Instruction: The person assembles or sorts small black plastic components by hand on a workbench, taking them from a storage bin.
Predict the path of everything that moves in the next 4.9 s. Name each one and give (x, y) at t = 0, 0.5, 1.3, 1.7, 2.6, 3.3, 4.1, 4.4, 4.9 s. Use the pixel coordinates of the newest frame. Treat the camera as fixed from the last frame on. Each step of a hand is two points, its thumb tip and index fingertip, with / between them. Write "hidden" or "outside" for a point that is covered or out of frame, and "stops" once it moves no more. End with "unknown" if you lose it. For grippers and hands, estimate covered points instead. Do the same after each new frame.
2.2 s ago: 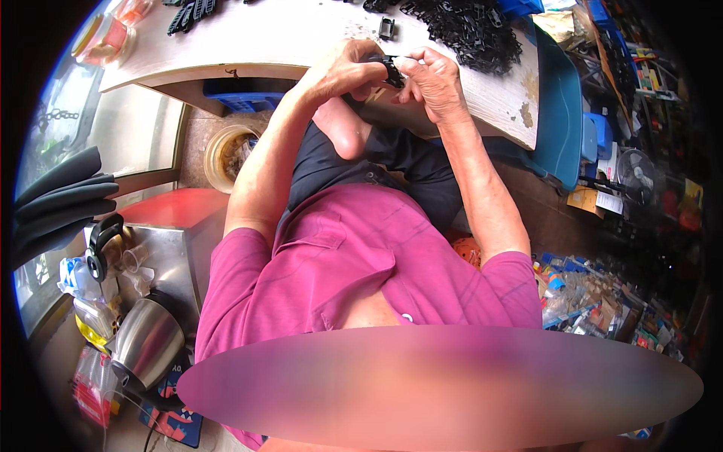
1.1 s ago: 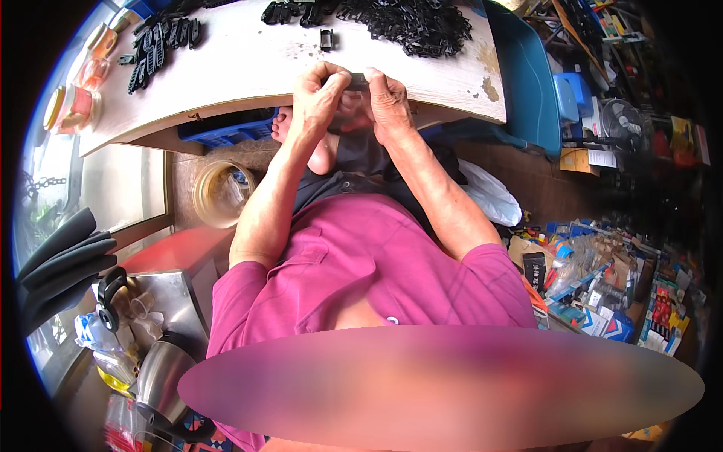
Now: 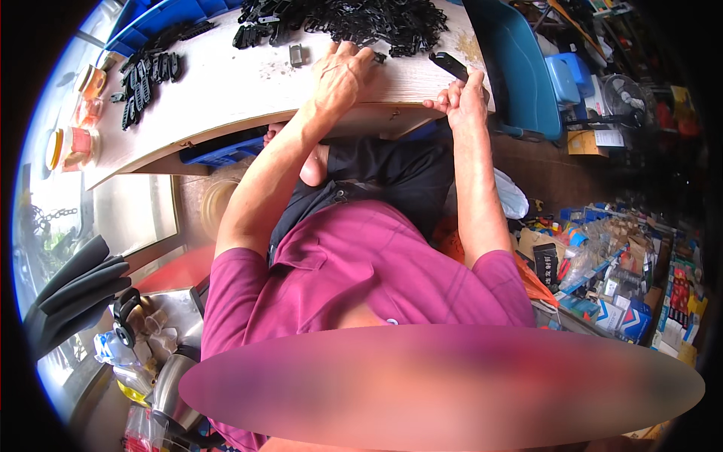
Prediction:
black plastic buckle assembly: (451, 66) (481, 42) hidden hidden hidden hidden hidden hidden hidden
small black forked clip: (378, 58) (366, 60) (360, 49) (366, 59) (368, 65) (340, 61) (344, 73) hidden hidden
long black plastic body: hidden hidden hidden hidden (188, 62) (320, 70) (328, 77) (311, 81) (267, 75)
left hand: (372, 69)/(366, 59) (356, 63)/(354, 56) (355, 53)/(353, 43) (362, 56)/(360, 55) (194, 67)/(184, 65) (326, 76)/(323, 64) (336, 83)/(333, 68) (310, 75)/(311, 70) (275, 76)/(267, 68)
right hand: (473, 67)/(464, 93) (500, 49)/(484, 62) (393, 50)/(394, 55) (375, 54)/(377, 55) (377, 57)/(379, 63) (354, 51)/(356, 58) (347, 65)/(351, 72) (331, 63)/(336, 66) (293, 51)/(311, 57)

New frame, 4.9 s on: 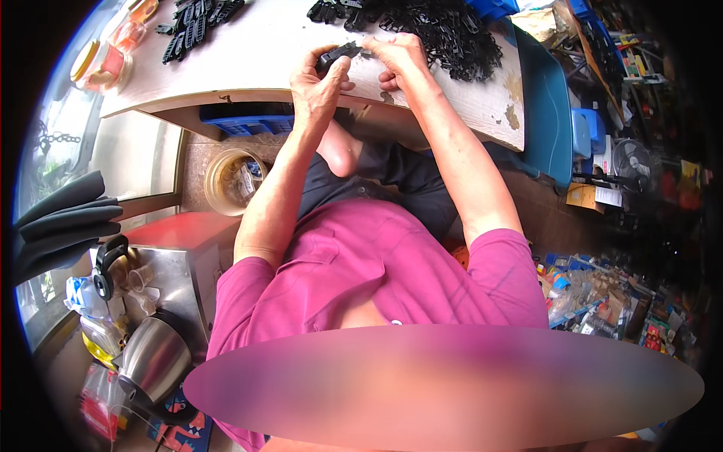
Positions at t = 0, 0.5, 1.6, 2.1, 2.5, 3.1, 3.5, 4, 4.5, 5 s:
long black plastic body: (338, 55) (339, 54) (377, 136) (375, 141) (379, 140) (378, 145) (379, 138) stops
black rectangular plastic cap: (369, 48) (371, 49) (390, 114) (389, 126) (393, 128) (391, 133) (393, 127) (389, 133) stops
left hand: (347, 60)/(338, 50) (348, 55)/(340, 48) (383, 143)/(381, 127) (385, 144)/(384, 136) (387, 145)/(386, 136) (384, 146)/(384, 143) (384, 142)/(385, 136) (367, 127)/(373, 130) (368, 127)/(376, 130) (382, 147)/(384, 136)
right hand: (364, 42)/(377, 53) (377, 54)/(376, 62) (397, 117)/(391, 107) (395, 128)/(390, 118) (399, 131)/(395, 119) (395, 135)/(393, 127) (396, 132)/(393, 124) (388, 138)/(383, 128) (400, 131)/(387, 127) (401, 134)/(393, 127)

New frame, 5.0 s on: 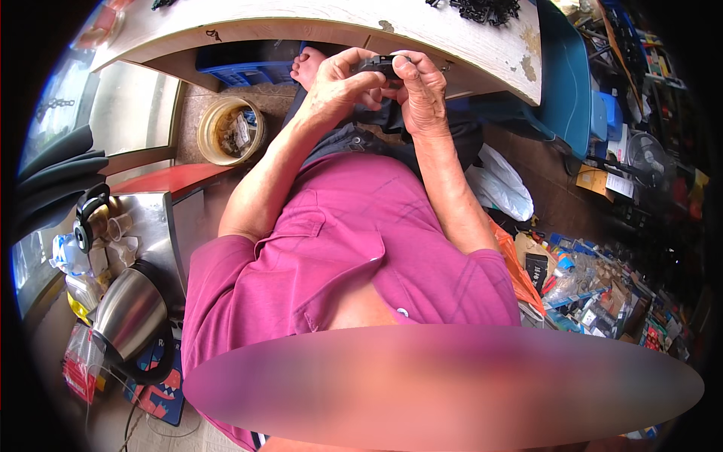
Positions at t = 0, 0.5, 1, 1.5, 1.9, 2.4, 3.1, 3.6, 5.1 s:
long black plastic body: (377, 68) (381, 73) (377, 79) (383, 74) (399, 75) (560, 51) hidden hidden hidden
small black forked clip: hidden hidden hidden hidden hidden hidden (438, 27) (436, 26) (422, 4)
left hand: (379, 75)/(383, 65) (378, 83)/(381, 74) (374, 89)/(375, 82) (372, 66)/(373, 69) (389, 66)/(391, 70) (439, 5)/outside (441, 7)/(439, 19) outside (392, 12)/(393, 2)
right hand: (401, 61)/(393, 57) (404, 62)/(397, 59) (394, 69)/(390, 66) (399, 64)/(383, 80) (414, 67)/(405, 82) (574, 68)/(554, 64) (452, 22)/(450, 25) (452, 22)/(451, 29) (440, 2)/(437, 9)

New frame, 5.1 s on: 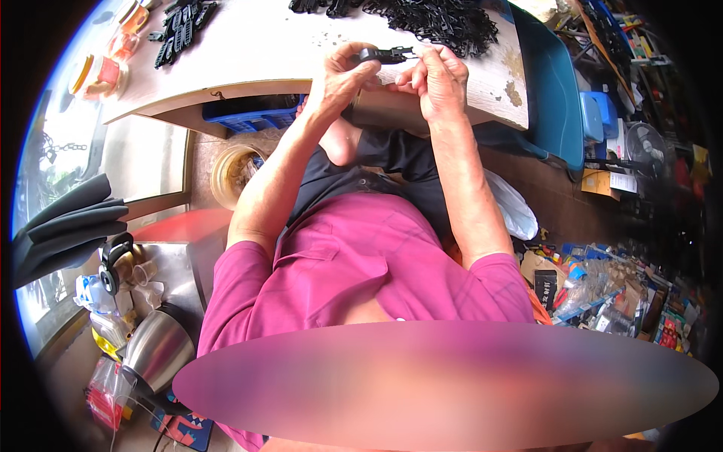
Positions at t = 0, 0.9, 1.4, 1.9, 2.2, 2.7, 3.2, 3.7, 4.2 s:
long black plastic body: (381, 55) (376, 61) (321, 36) (323, 36) (312, 33) (332, 33) (317, 49) (338, 84) (342, 88)
black rectangular plastic cap: hidden hidden hidden hidden hidden hidden (347, 50) (346, 76) (347, 80)
left hand: (378, 64)/(377, 52) (378, 55)/(381, 53) (329, 40)/(321, 31) (332, 40)/(324, 30) (320, 37)/(311, 26) (340, 36)/(336, 27) (322, 52)/(318, 44) (339, 90)/(341, 84) (341, 98)/(343, 97)
right hand: (420, 48)/(418, 55) (394, 53)/(397, 59) outside/(373, 5) outside/(356, 0) outside (342, 52)/(347, 60) (359, 46)/(358, 54) (354, 67)/(354, 66) (356, 75)/(356, 75)

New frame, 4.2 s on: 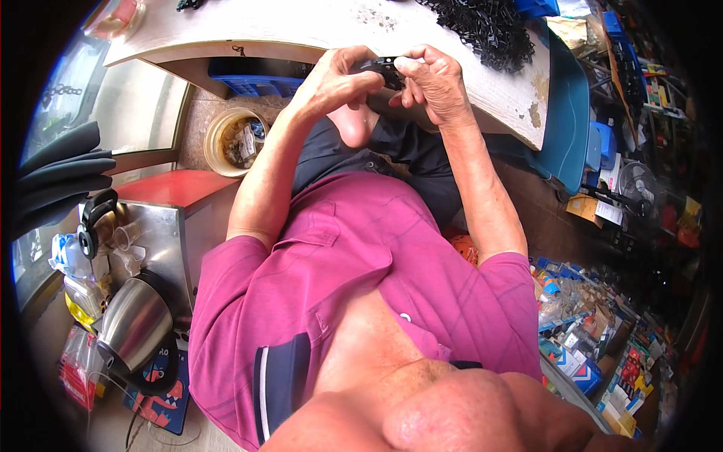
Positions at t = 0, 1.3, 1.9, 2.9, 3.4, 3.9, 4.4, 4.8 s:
long black plastic body: (381, 71) (403, 79) (472, 88) hidden hidden hidden hidden hidden
small black forked clip: hidden hidden hidden hidden (479, 63) (461, 66) (458, 63) (455, 62)
left hand: (378, 81)/(379, 80) (399, 70)/(396, 74) (454, 65)/(450, 58) (469, 53)/(468, 48) (472, 59)/(471, 68) (455, 60)/(453, 54) outside outside
right hand: (401, 62)/(397, 61) (418, 69)/(402, 84) (493, 91)/(480, 103) (506, 72)/(505, 76) (488, 65)/(482, 65) (472, 63)/(469, 69) (473, 57)/(469, 67) (469, 59)/(466, 64)

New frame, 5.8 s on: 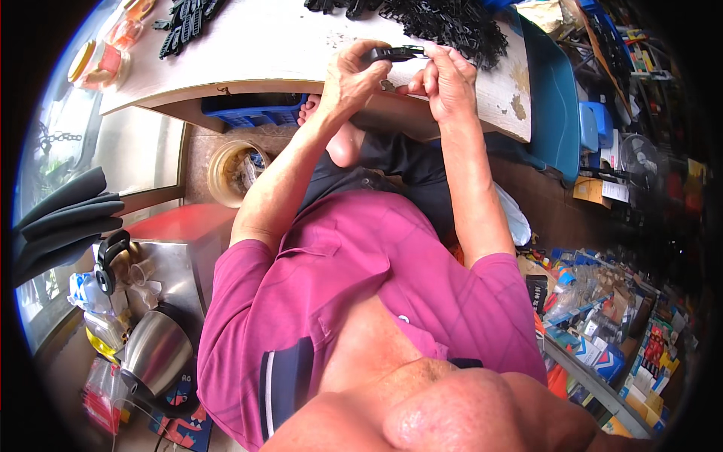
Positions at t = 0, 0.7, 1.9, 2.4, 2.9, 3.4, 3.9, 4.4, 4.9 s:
long black plastic body: (390, 54) (394, 62) (339, 40) (336, 38) (333, 34) (359, 32) (354, 35) (364, 48) (365, 50)
black rectangular plastic cap: hidden hidden hidden hidden (385, 12) (382, 25) (377, 42) stops
left hand: (388, 66)/(388, 51) (397, 70)/(398, 58) (350, 49)/(340, 34) (346, 46)/(336, 31) (342, 42)/(333, 29) (369, 38)/(359, 25) (360, 41)/(354, 32) (369, 57)/(369, 43) (375, 57)/(375, 49)
right hand: (429, 46)/(424, 50) (411, 53)/(415, 62) (360, 5)/(371, 15) (358, 6)/(371, 16) (389, 15)/(391, 21) (375, 34)/(376, 44) (385, 38)/(383, 46) (389, 32)/(391, 44) (386, 38)/(389, 51)

